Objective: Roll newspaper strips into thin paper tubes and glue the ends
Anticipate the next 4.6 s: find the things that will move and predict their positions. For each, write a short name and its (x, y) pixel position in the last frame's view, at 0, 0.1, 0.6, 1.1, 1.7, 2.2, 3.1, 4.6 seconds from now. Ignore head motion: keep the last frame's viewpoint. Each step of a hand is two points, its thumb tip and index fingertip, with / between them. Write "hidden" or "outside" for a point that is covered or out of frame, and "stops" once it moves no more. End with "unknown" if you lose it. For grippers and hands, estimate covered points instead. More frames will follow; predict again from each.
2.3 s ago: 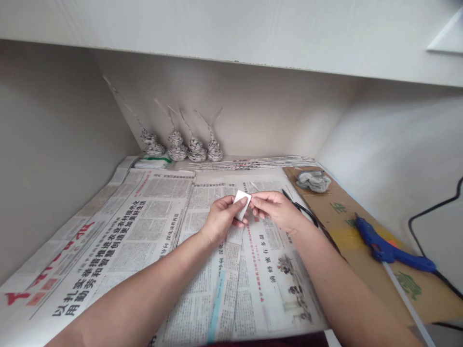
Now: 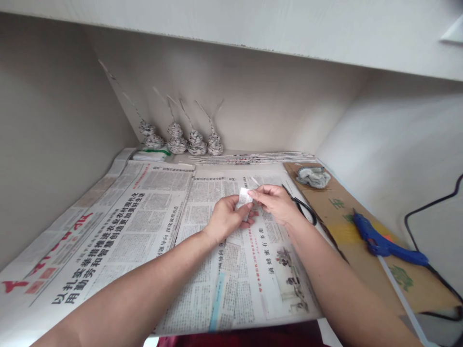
long newspaper strip: (229, 253) (229, 253) (229, 253) (229, 253) (229, 254) (228, 254) (229, 255) (242, 245)
left hand: (256, 203)/(254, 205) (256, 203)/(254, 206) (253, 200)/(255, 205) (252, 199)/(252, 203) (251, 199)/(251, 202) (251, 200)/(250, 203) (252, 198)/(252, 205) (258, 220)/(257, 216)

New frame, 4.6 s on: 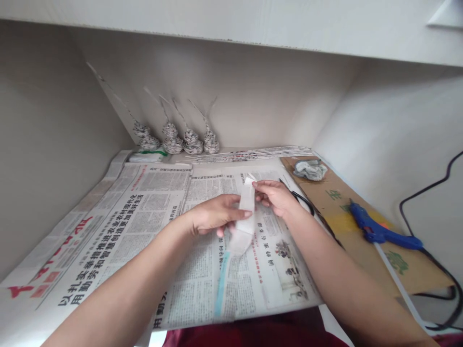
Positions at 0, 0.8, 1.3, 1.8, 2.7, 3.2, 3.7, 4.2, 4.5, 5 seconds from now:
long newspaper strip: (241, 239) (199, 268) (192, 276) (208, 263) (219, 254) (219, 250) (217, 250) (215, 249) (221, 252) (221, 254)
right hand: (252, 184)/(255, 187) (246, 188)/(247, 189) (249, 184)/(250, 186) (244, 188)/(246, 191) (241, 189)/(240, 192) (237, 193)/(237, 191) (241, 196)/(240, 196) (249, 195)/(245, 196) (240, 196)/(232, 191) (241, 198)/(232, 197)

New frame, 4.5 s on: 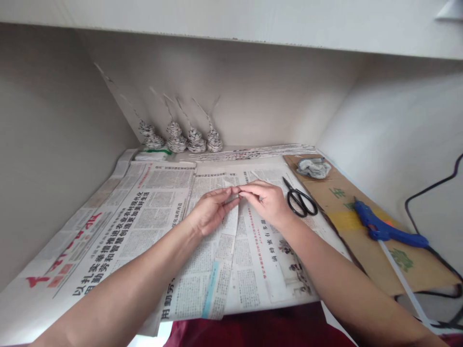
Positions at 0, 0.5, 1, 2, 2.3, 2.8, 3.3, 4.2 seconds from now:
long newspaper strip: (226, 247) (226, 249) (225, 249) (218, 250) stops
left hand: (232, 190)/(237, 189) (237, 196)/(240, 194) (236, 195)/(240, 193) (236, 193)/(232, 184) (235, 192)/(232, 182) (235, 191)/(234, 190) (238, 193)/(239, 194) (241, 201)/(242, 201)
right hand: (244, 193)/(236, 188) (245, 195)/(236, 194) (243, 194)/(236, 192) (241, 198)/(253, 211) outside/(287, 343) (235, 190)/(230, 190) (238, 188)/(234, 188) (237, 188)/(239, 191)

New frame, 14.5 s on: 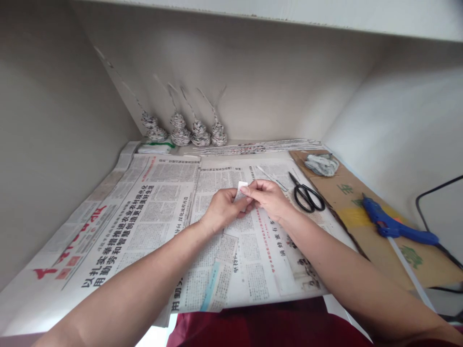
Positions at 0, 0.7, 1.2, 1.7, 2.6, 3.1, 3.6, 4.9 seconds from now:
left hand: (254, 197)/(252, 203) (255, 200)/(254, 207) (256, 199)/(258, 208) (256, 199)/(259, 209) (257, 197)/(262, 207) (254, 194)/(260, 204) (255, 195)/(262, 205) (261, 205)/(265, 213)
right hand: (242, 189)/(249, 194) (243, 189)/(248, 194) (244, 191)/(241, 193) (244, 189)/(250, 194) (272, 161)/(270, 167) unknown

